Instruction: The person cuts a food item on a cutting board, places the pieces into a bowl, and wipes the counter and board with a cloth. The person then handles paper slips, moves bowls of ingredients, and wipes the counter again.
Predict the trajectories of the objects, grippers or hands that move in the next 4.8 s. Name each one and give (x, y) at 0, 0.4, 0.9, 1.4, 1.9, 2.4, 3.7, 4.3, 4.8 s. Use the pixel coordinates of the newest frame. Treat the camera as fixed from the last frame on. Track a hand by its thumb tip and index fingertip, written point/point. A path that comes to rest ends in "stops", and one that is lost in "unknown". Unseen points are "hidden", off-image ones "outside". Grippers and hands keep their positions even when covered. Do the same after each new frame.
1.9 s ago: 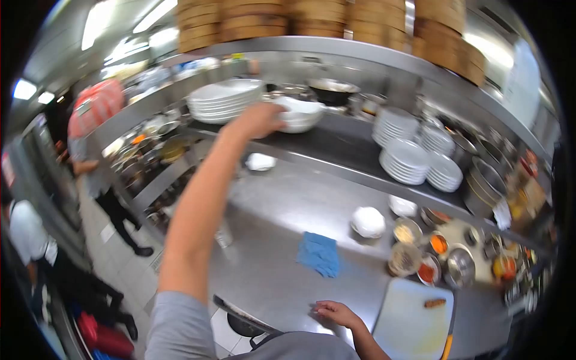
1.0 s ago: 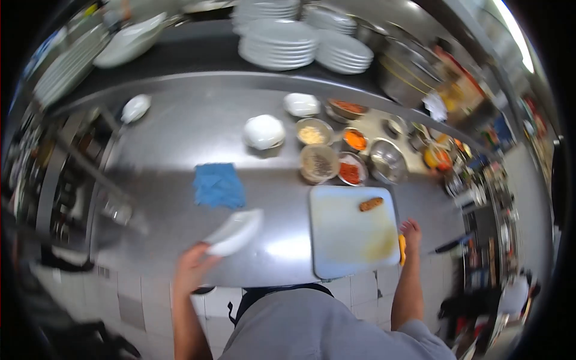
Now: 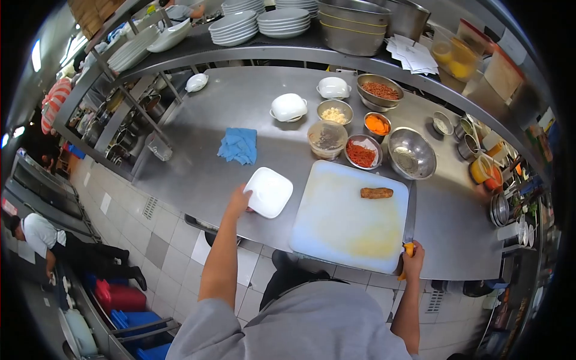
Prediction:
white square dish: (268, 193) (246, 181) (264, 187) stops
golden fried roll: (377, 193) (377, 193) (377, 193) (381, 193) (352, 225) (363, 231) (364, 227) stops
large knife with orange handle: (410, 226) (410, 226) (408, 252) (404, 269) (399, 269) (388, 254) (371, 227) (381, 267) (367, 222)
left hand: (253, 191)/(251, 187) (216, 184)/(221, 170) (245, 180)/(240, 177) (374, 205)/(378, 195) (360, 218)/(359, 217) (364, 235)/(371, 225) stops
right hand: (406, 252)/(415, 240) (405, 250)/(414, 238) (399, 274)/(405, 267) (388, 288)/(397, 282) (394, 301)/(400, 291) (391, 293)/(398, 281) (377, 265)/(383, 260) (387, 303)/(392, 295) (372, 259)/(378, 253)

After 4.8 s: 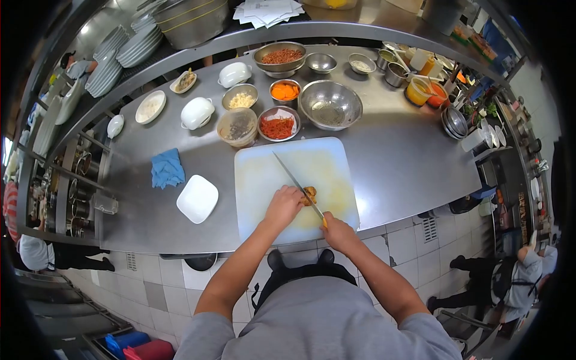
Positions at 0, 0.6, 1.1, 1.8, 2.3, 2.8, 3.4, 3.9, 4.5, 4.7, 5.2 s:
golden fried roll: (307, 196) (307, 197) (304, 197) (301, 197) (302, 197) (301, 197) (299, 199) (310, 197) (299, 200) (297, 201) (213, 205)
large knife with orange handle: (303, 192) (323, 223) (311, 215) (298, 195) (302, 210) (308, 225) (320, 193) (363, 191) (361, 181) stops
left hand: (302, 204)/(303, 195) (298, 202)/(297, 197) (288, 202)/(289, 198) (284, 203)/(283, 196) (285, 204)/(284, 197) (277, 206)/(276, 199) (278, 209)/(275, 198) (312, 208)/(312, 183) (286, 210)/(289, 183) (289, 206)/(291, 185) (195, 210)/(195, 196)
right hand: (323, 226)/(328, 218) (345, 259)/(350, 252) (332, 253)/(337, 245) (316, 233)/(322, 226) (319, 244)/(324, 237) (327, 263)/(333, 254) (319, 237)/(327, 225) (366, 209)/(374, 199) (320, 207)/(318, 184) (308, 205)/(305, 184) (208, 208)/(202, 195)

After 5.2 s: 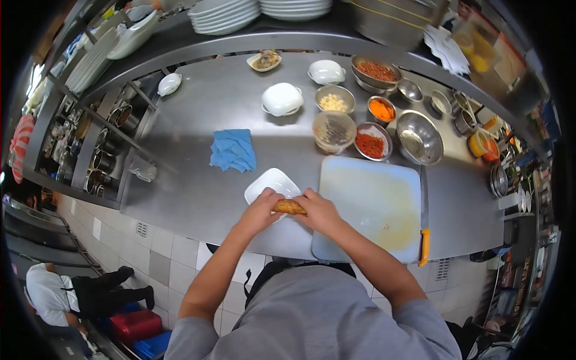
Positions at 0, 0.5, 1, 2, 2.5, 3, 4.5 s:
white square dish: (273, 187) (277, 194) (274, 223) outside outside hidden hidden
golden fried roll: (289, 207) (274, 199) (275, 228) outside outside hidden hidden
large knife with orange handle: (425, 216) (425, 216) (425, 216) (425, 216) (425, 216) (425, 216) (445, 253)
blue cloth: (233, 150) (233, 150) (233, 150) hidden hidden (354, 207) (434, 278)
left hand: (281, 212)/(285, 197) (267, 206)/(273, 187) (274, 218)/(280, 202) unknown
right hand: (299, 215)/(296, 199) (291, 190)/(293, 182) (294, 232)/(300, 227) unknown

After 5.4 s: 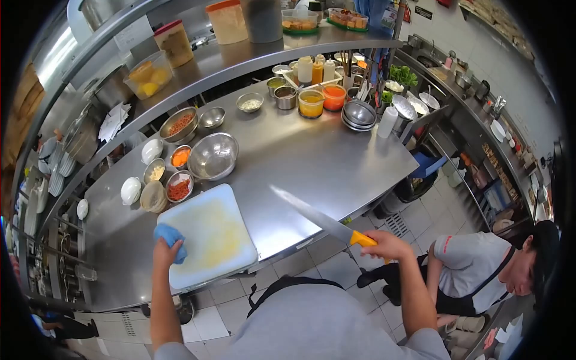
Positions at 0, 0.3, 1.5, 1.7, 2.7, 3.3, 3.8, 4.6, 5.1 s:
large knife with orange handle: (328, 224) (277, 223) (251, 207) stops
blue cloth: (169, 240) (181, 245) (258, 147) (258, 147) (258, 147) (232, 132) (256, 142) (423, 176) (303, 220)
small steel bowl: (212, 118) (212, 118) (212, 118) (212, 121) (354, 108) (359, 114) stops
left hand: (183, 240)/(177, 240) (189, 244)/(179, 242) (214, 220)/(208, 217) (212, 220)/(207, 218) (219, 222)/(214, 216) (214, 221)/(208, 215) (217, 219)/(212, 212) (225, 224)/(219, 218) (258, 236)/(257, 235)
right hand: (358, 253)/(354, 241) (287, 244)/(290, 232) (245, 143)/(240, 140) (216, 123)/(213, 120) (338, 112)/(336, 106) (227, 143)/(221, 135) (249, 129)/(251, 125) (422, 164)/(424, 160) (328, 225)/(320, 219)

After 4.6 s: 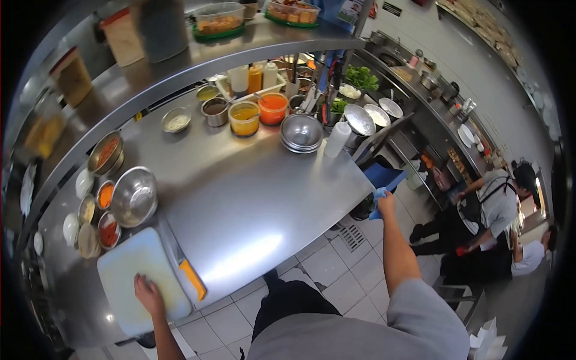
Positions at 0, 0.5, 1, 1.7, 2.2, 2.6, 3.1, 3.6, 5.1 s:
blue cloth: (378, 202) (230, 274) (363, 178) (282, 217) (263, 240) (251, 246) (251, 253) (98, 324) hidden
left hand: (150, 281)/(143, 275) (179, 301)/(179, 299) outside (323, 277)/(309, 260) (307, 329)/(313, 311) outside outside outside unknown
right hand: (376, 193)/(380, 187) (254, 284)/(244, 280) (365, 177)/(366, 168) (277, 224)/(275, 212) (252, 251)/(251, 238) (244, 257)/(237, 242) (251, 268)/(242, 261) (92, 335)/(88, 322) unknown

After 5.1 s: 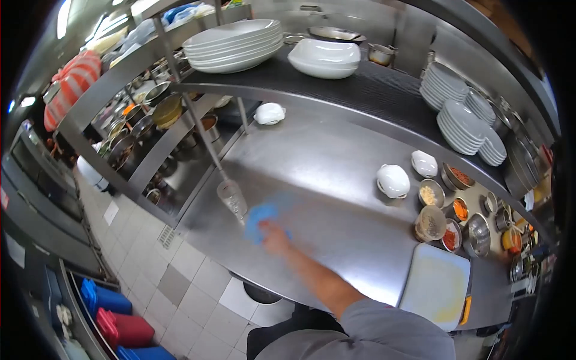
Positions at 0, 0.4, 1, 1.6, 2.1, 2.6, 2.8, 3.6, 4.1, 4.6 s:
blue cloth: hidden (281, 293) outside (408, 328) (409, 314) (412, 312) (417, 300) (422, 290) stops
white paper order slip: hidden hidden hidden hidden hidden hidden hidden hidden (546, 177) (533, 198)

